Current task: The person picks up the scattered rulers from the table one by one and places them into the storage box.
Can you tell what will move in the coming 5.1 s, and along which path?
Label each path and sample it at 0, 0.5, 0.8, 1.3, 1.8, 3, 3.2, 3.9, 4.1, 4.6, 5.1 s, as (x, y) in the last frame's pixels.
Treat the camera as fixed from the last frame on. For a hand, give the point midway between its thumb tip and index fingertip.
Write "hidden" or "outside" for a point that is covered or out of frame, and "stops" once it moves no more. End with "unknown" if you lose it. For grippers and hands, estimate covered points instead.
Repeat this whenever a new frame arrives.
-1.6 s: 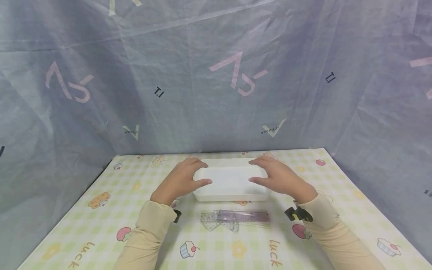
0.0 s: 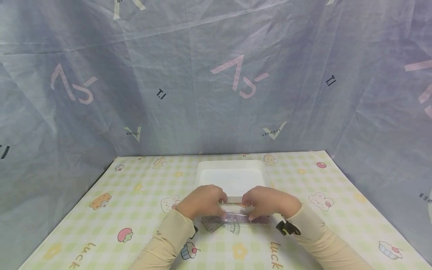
clear ruler with printed pattern: (238, 217) (238, 216) (238, 217) (238, 216) (237, 216) (235, 209) (234, 206) (234, 191) (234, 189) stops
left hand: (226, 211) (226, 216) (225, 220) (225, 220) (222, 217) (218, 207) (215, 204) (217, 191) (218, 189) (216, 186) (214, 187)
right hand: (248, 214) (250, 220) (251, 221) (251, 221) (252, 222) (254, 212) (255, 211) (253, 195) (252, 191) (251, 187) (252, 188)

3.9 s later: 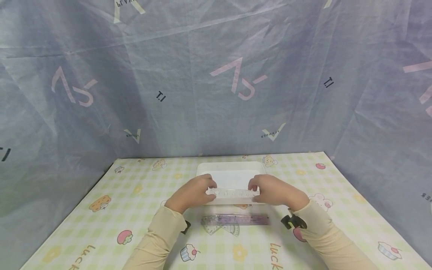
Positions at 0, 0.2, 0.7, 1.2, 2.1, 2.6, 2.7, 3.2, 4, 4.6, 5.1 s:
left hand: (216, 193) (218, 190) (216, 188) (213, 188) (215, 195) (212, 197) (214, 197) (216, 191) (221, 191) (225, 194) (225, 201)
right hand: (252, 196) (251, 193) (250, 188) (252, 189) (249, 195) (248, 193) (248, 192) (248, 190) (246, 188) (242, 189) (242, 202)

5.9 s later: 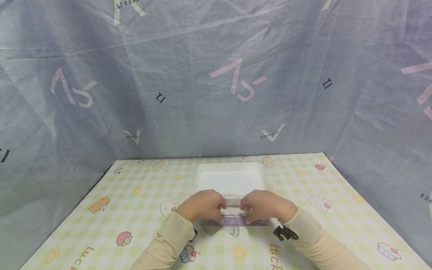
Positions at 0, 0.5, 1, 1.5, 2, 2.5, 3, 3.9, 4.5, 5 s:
clear straight ruler: (238, 220) (237, 220) (236, 220) (237, 220) (236, 220) (235, 219) (235, 218) (234, 216) (234, 211) (234, 201)
left hand: (224, 217) (222, 223) (220, 224) (219, 224) (219, 223) (219, 222) (219, 221) (219, 214) (219, 207) (217, 201)
right hand: (246, 219) (248, 223) (250, 225) (251, 225) (251, 224) (252, 223) (251, 222) (251, 217) (254, 210) (253, 202)

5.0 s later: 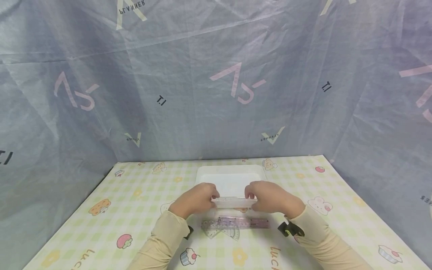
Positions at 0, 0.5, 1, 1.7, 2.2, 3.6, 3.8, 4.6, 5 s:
clear straight ruler: (234, 202) (233, 196) (233, 193) (231, 192) (231, 193) (230, 198) stops
left hand: (217, 203) (217, 198) (217, 195) (215, 194) (215, 195) (214, 198) (214, 197) (216, 195) (221, 197)
right hand: (253, 204) (250, 198) (248, 195) (246, 195) (247, 197) (246, 199) (246, 198) (246, 195) (243, 196)

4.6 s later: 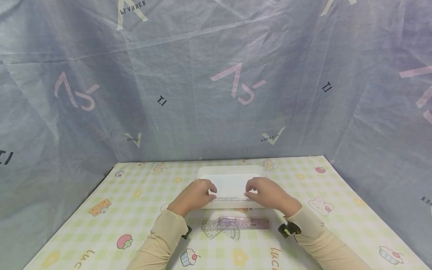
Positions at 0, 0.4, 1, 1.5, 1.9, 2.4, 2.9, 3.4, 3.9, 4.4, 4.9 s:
left hand: (217, 196) (222, 197) (223, 205) (225, 215) (225, 221) (225, 226) (224, 226) (224, 226) (224, 226) (224, 226) (224, 221)
right hand: (247, 195) (244, 196) (243, 206) (245, 217) (251, 223) (253, 226) (253, 227) (254, 226) (255, 225) (255, 225) (254, 221)

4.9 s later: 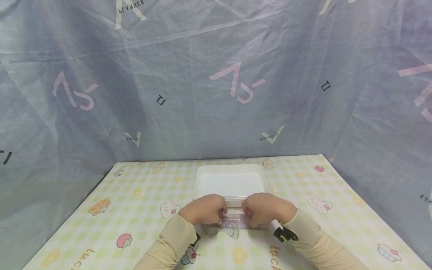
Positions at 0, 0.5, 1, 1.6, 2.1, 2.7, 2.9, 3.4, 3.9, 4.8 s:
translucent pink-purple ruler: (236, 219) (234, 214) (234, 208) (233, 200) (233, 194) (233, 187) (234, 185) (233, 185) (232, 185) (232, 192)
left hand: (223, 219) (219, 212) (214, 206) (213, 199) (214, 195) (215, 190) (215, 189) (214, 188) (213, 189) (218, 195)
right hand: (253, 220) (252, 217) (256, 211) (256, 202) (255, 195) (255, 188) (255, 187) (252, 188) (251, 188) (249, 195)

